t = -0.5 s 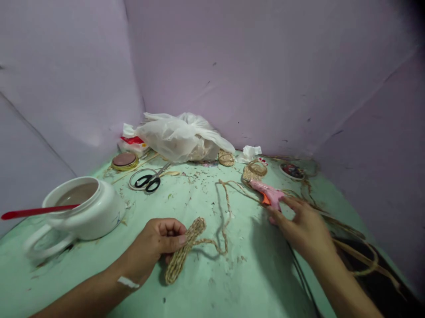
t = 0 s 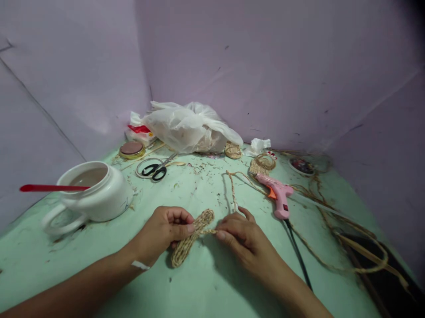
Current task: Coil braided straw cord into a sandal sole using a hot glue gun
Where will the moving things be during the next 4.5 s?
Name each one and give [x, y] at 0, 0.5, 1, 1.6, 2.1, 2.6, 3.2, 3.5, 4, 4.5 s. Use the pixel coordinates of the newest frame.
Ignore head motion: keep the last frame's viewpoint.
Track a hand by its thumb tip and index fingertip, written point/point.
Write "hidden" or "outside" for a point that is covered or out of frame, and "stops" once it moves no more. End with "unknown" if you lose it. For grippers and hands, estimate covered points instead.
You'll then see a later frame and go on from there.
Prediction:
coiled braided straw sole with trailing cord: [192, 237] [192, 241] [193, 245] [193, 244] [201, 236] [206, 233] [195, 236] [187, 239] [193, 236] [199, 234]
left hand: [202, 229]/[193, 228] [201, 235]/[195, 233] [201, 239]/[199, 238] [199, 234]/[198, 237] [199, 239]/[199, 237] [200, 237]/[200, 240] [190, 234]/[193, 221] [185, 245]/[183, 244] [183, 259]/[185, 263] [196, 242]/[191, 241]
right hand: [218, 230]/[215, 243] [223, 230]/[220, 237] [224, 232]/[212, 211] [221, 236]/[211, 220] [214, 240]/[210, 230] [217, 240]/[211, 228] [264, 214]/[260, 212] [207, 239]/[196, 240] [202, 249]/[195, 251] [275, 220]/[269, 210]

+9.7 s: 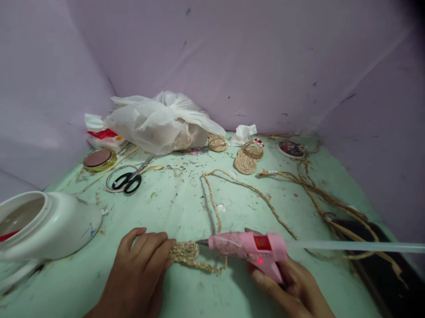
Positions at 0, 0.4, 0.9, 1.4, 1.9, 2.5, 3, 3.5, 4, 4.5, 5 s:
coiled braided straw sole with trailing cord: [181, 252] [183, 257] [183, 256] [184, 259] [184, 259] [184, 260] stops
pink hot glue gun: [254, 250] [271, 191] [249, 170] [250, 175] stops
left hand: [161, 257]/[177, 245] [164, 261]/[180, 251] [165, 258]/[180, 250] [167, 260]/[182, 252] [167, 260]/[180, 255] [169, 260]/[180, 256] [169, 259]/[181, 254] [169, 261]/[181, 259] [170, 262]/[182, 261] stops
right hand: [250, 267]/[252, 273] [267, 208]/[272, 218] [247, 193]/[246, 192] [212, 277]/[206, 274] [218, 278]/[214, 282] [217, 271]/[209, 278] [216, 280]/[212, 281] [213, 263]/[208, 267] [213, 255]/[212, 263] [214, 258]/[214, 264] [207, 245]/[207, 248]

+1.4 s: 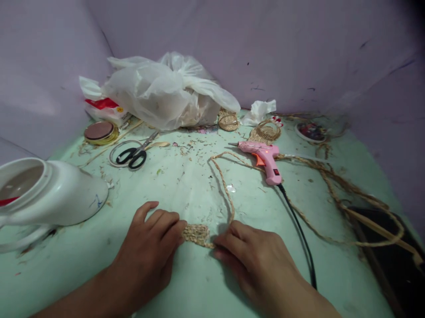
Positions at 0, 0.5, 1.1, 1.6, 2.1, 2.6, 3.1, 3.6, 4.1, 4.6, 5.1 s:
left hand: [176, 233]/[190, 227] [175, 233]/[188, 230] [177, 233]/[188, 230] [178, 233]/[189, 229] [177, 234]/[190, 233] [178, 235]/[190, 235] [177, 237]/[192, 236] [178, 237]/[191, 237] [178, 236]/[192, 236] [178, 236]/[192, 236] [193, 227]/[200, 231]
right hand: [220, 251]/[214, 248] [226, 252]/[221, 256] [225, 246]/[217, 252] [223, 254]/[219, 254] [223, 239]/[216, 242] [221, 231]/[220, 238] [222, 235]/[222, 240] [215, 222]/[215, 225] [219, 219]/[217, 226] [207, 222]/[214, 220] [214, 239]/[220, 244]

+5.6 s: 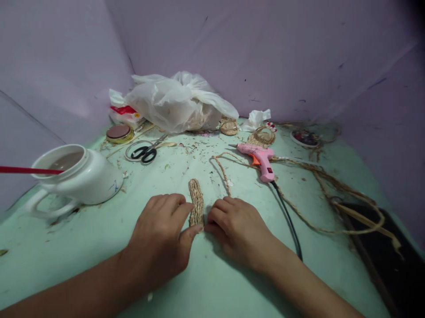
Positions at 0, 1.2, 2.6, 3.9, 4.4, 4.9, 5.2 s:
coiled braided straw sole with trailing cord: [197, 205] [201, 211] [206, 208] [202, 210] [204, 211] [204, 211] [204, 214]
left hand: [194, 219]/[191, 214] [187, 233]/[191, 230] [202, 214]/[199, 217] [220, 190]/[212, 187] [226, 189]/[216, 192] [224, 189]/[215, 193] [224, 195]/[215, 195]
right hand: [208, 223]/[212, 226] [216, 211]/[213, 208] [222, 195]/[217, 196] [219, 192]/[216, 194] [219, 197]/[219, 198] [223, 191]/[222, 194] [223, 196]/[223, 197]

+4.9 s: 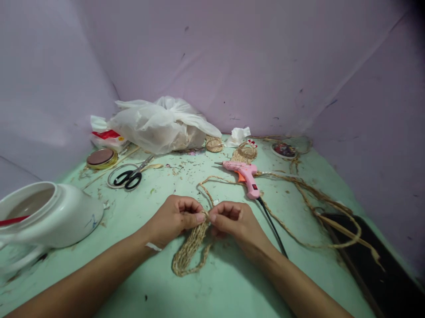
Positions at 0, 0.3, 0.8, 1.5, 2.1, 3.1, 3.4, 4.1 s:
coiled braided straw sole with trailing cord: [191, 244] [190, 248] [191, 246] [192, 244] [197, 245] [193, 246] [199, 240] [202, 231]
pink hot glue gun: [245, 173] [245, 173] [245, 173] [245, 173] [245, 173] [245, 173] [245, 173] [258, 162]
left hand: [210, 217]/[202, 220] [211, 223]/[202, 222] [210, 221]/[203, 221] [210, 217]/[203, 222] [185, 220]/[185, 223] [175, 256]/[181, 265] [191, 244]/[182, 257] [196, 240]/[191, 242]
right hand: [208, 219]/[209, 221] [209, 223]/[209, 224] [208, 224]/[210, 221] [206, 224]/[208, 224] [209, 220]/[218, 230] [206, 243]/[201, 242] [234, 236]/[227, 235] [247, 191]/[247, 188]

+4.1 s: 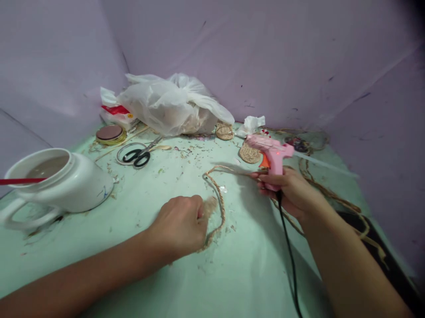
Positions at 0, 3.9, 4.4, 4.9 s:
coiled braided straw sole with trailing cord: [208, 212] [191, 203] stops
pink hot glue gun: [272, 152] hidden hidden [257, 229]
left hand: [201, 219]/[196, 220] [197, 199]/[192, 200] stops

